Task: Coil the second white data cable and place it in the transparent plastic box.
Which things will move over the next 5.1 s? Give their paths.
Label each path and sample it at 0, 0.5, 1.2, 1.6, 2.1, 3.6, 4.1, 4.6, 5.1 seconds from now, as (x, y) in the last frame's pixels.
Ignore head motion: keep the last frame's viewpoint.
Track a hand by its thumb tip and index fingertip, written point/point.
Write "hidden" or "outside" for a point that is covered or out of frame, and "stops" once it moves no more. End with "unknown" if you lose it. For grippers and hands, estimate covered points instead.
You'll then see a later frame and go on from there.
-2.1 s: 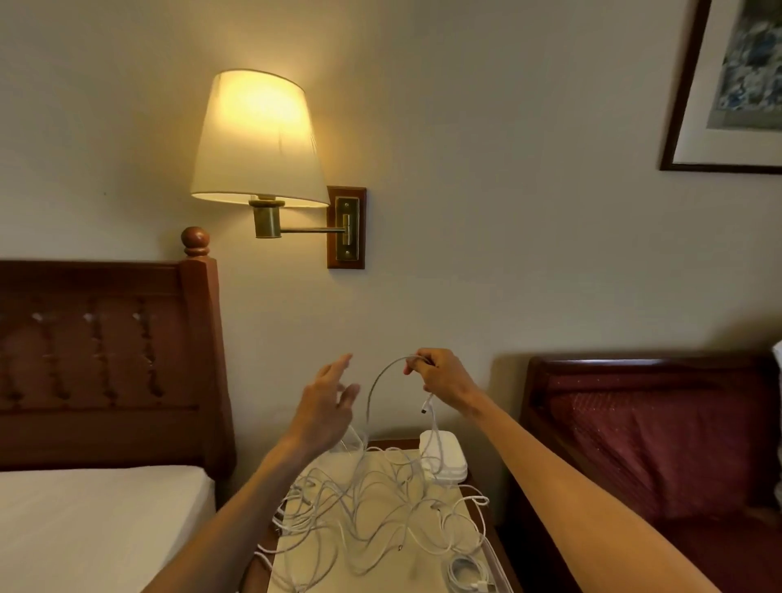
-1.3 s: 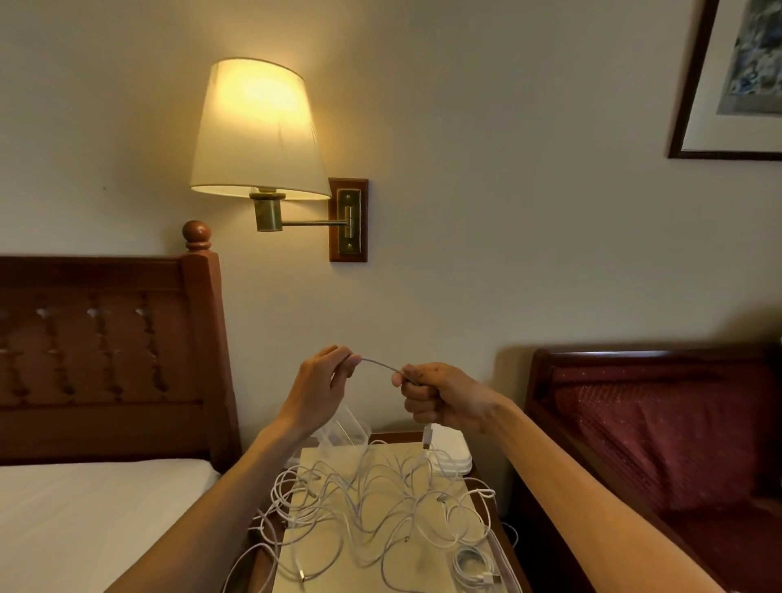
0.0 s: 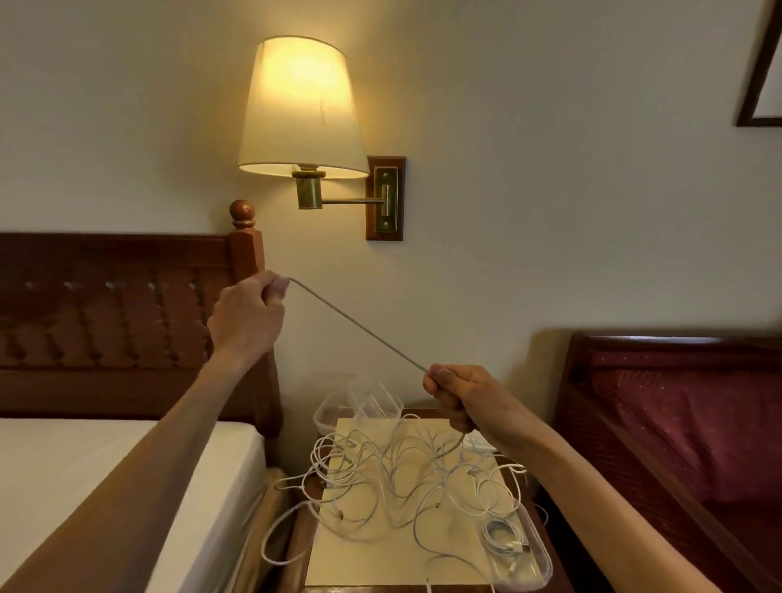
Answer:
white data cable: (360, 326) (393, 341) (380, 311) (385, 260) (389, 298) (387, 334) (387, 301) (412, 342) (462, 365)
left hand: (282, 277)/(290, 287) (364, 330)/(379, 344) (327, 290)/(343, 296) (369, 316)/(338, 255) (347, 289)/(358, 298) (336, 352)/(328, 332) (368, 297)/(370, 321) (389, 392)/(392, 402) (453, 361)/(442, 381)
right hand: (430, 364)/(429, 393) (404, 334)/(405, 366) (421, 334)/(422, 366) (419, 320)/(419, 352) (428, 313)/(428, 346) (461, 341)/(467, 367) (461, 336)/(470, 360) (487, 287)/(485, 302) (466, 288)/(446, 313)

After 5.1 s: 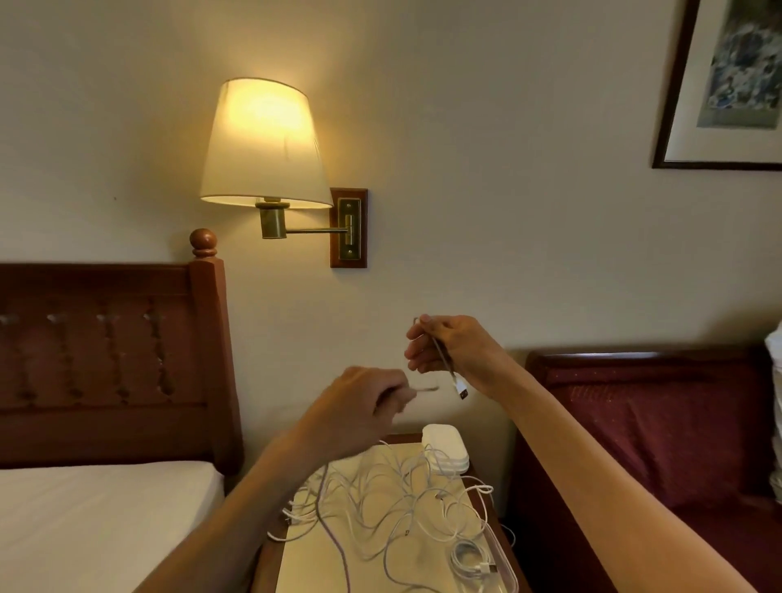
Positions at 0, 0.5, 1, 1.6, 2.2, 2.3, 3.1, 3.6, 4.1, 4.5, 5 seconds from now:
white data cable: (422, 389) (401, 329) (403, 325) (428, 360) (409, 369) (409, 372) (434, 325) (432, 367) (415, 377) (431, 346) (426, 324)
left hand: (413, 386)/(403, 406) (389, 295)/(390, 305) (360, 362)/(364, 385) (425, 378)/(398, 406) (408, 331)/(413, 348) (406, 334)/(421, 361) (367, 379)/(366, 410) (444, 384)/(417, 403) (413, 334)/(394, 337) (368, 339)/(366, 372) (411, 411)/(382, 434)
right hand: (424, 315)/(406, 340) (416, 311)/(395, 340) (443, 298)/(443, 302) (422, 316)/(409, 344) (414, 331)/(410, 361) (414, 331)/(416, 361) (462, 293)/(467, 301) (417, 325)/(413, 357) (415, 336)/(415, 366) (445, 310)/(455, 321) (439, 286)/(432, 307)

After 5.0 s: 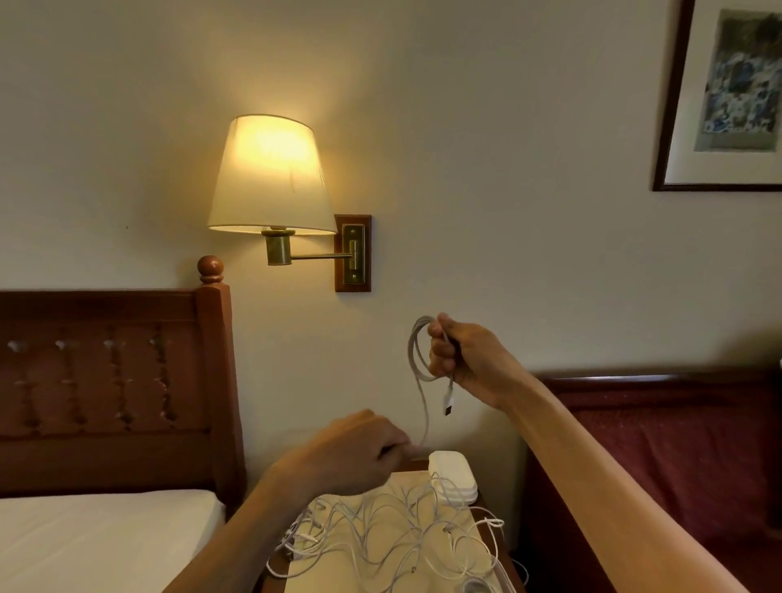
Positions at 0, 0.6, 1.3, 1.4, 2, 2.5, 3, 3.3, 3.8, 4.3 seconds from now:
white data cable: (429, 353) (410, 393) (408, 392) (424, 371) (436, 352) (407, 392) (434, 368) (422, 362) (412, 384) (406, 398)
left hand: (415, 443)/(385, 468) (416, 366)/(395, 354) (402, 352)/(403, 379) (381, 356)/(382, 383) (398, 431)/(373, 452) (401, 369)/(378, 376) (301, 335)/(307, 344) (361, 455)/(355, 469) (390, 377)/(389, 374) (384, 358)/(394, 352)
right hand: (441, 314)/(435, 336) (411, 351)/(407, 387) (420, 350)/(426, 371) (439, 336)/(448, 350) (444, 314)/(428, 345) (406, 352)/(400, 389) (453, 334)/(457, 352) (439, 329)/(429, 351) (413, 350)/(403, 379) (406, 348)/(408, 380)

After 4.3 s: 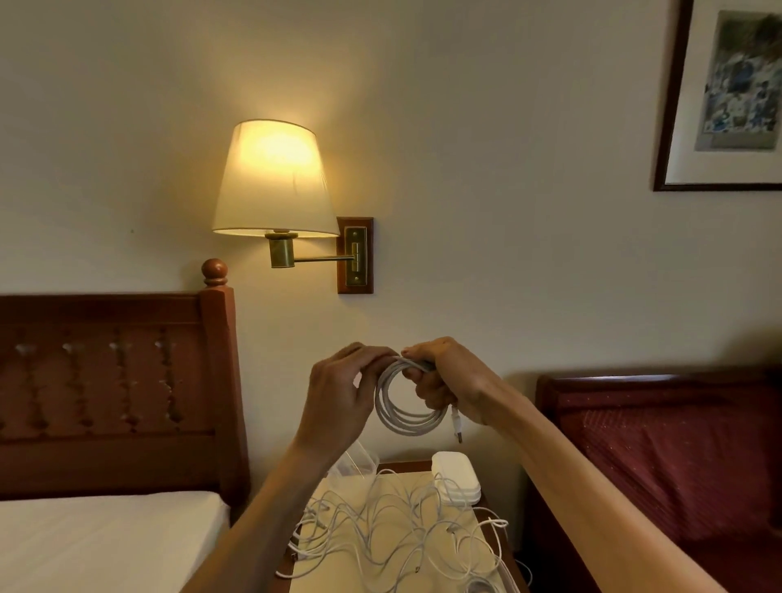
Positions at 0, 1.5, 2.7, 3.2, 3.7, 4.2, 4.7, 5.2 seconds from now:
white data cable: (409, 397) (405, 404) (391, 396) (390, 393) (388, 391) (390, 389) (385, 390) (396, 410)
left hand: (387, 359)/(397, 352) (393, 380)/(401, 376) (373, 360)/(365, 397) (369, 363)/(375, 400) (359, 364)/(362, 403) (362, 359)/(357, 396) (359, 359)/(349, 392) (375, 371)/(368, 408)
right hand: (409, 349)/(411, 379) (421, 354)/(412, 387) (417, 374)/(403, 376) (414, 372)/(411, 375) (395, 378)/(406, 378) (390, 411)/(403, 371) (411, 412)/(418, 368) (408, 386)/(397, 384)

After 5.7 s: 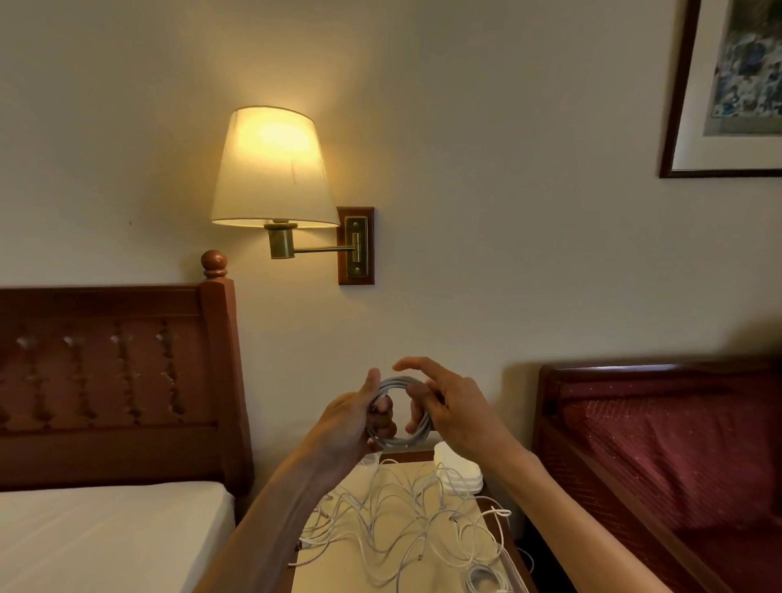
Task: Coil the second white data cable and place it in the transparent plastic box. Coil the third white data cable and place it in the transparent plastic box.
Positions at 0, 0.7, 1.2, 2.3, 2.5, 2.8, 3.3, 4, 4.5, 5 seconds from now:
white data cable: (400, 412) (402, 409) (410, 419) (492, 586) (489, 591) (485, 583) hidden hidden outside outside
transparent plastic box: (364, 455) (364, 455) (364, 455) (364, 455) (364, 455) (364, 455) (364, 455) (346, 448) (347, 443) (349, 581)
left hand: (376, 366)/(384, 413) (401, 387)/(379, 357) (388, 392)/(379, 394) outside outside outside outside/(340, 591) outside/(330, 573) outside/(330, 572) (349, 571)/(342, 577)
right hand: (411, 382)/(395, 374) (409, 376)/(401, 384) (415, 384)/(401, 388) (501, 565)/(492, 565) (504, 588)/(493, 560) (484, 592)/(485, 573) (456, 558)/(446, 536) (339, 474)/(350, 476) (338, 477)/(342, 485) outside

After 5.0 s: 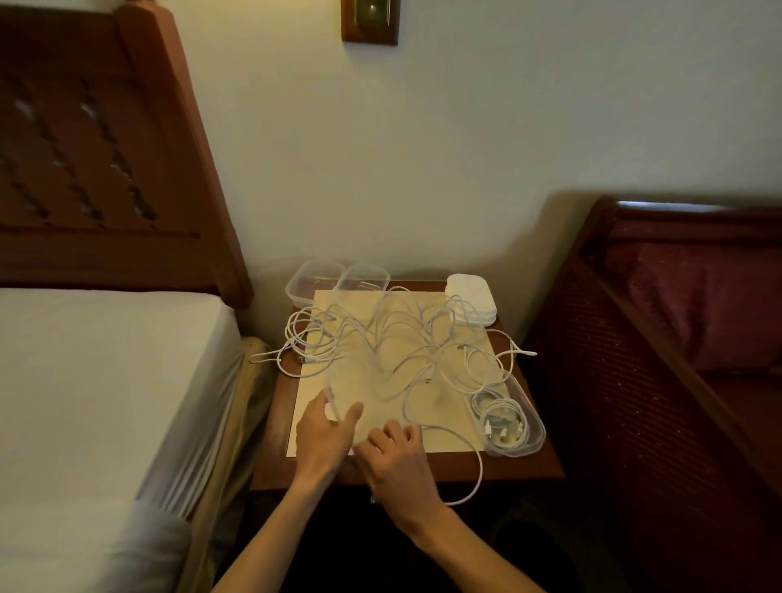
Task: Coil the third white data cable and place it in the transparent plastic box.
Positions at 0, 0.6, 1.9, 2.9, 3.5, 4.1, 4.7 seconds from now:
white data cable: (413, 385) (418, 389) (432, 251) (406, 131) (415, 132) (342, 128) (327, 76)
transparent plastic box: (357, 410) (368, 445) (420, 432) stops
left hand: (356, 395)/(348, 398) (333, 427)/(335, 446) (424, 251)/(435, 200) (346, 118)/(339, 70) (398, 161)/(413, 195) (135, 100)/(130, 53) (259, 5)/(285, 16)
right hand: (350, 457)/(359, 455) (455, 447)/(448, 428) (460, 232)/(446, 231) (580, 88)/(537, 89) (482, 82)/(465, 132) (443, 142)/(433, 180) (375, 127)/(368, 162)

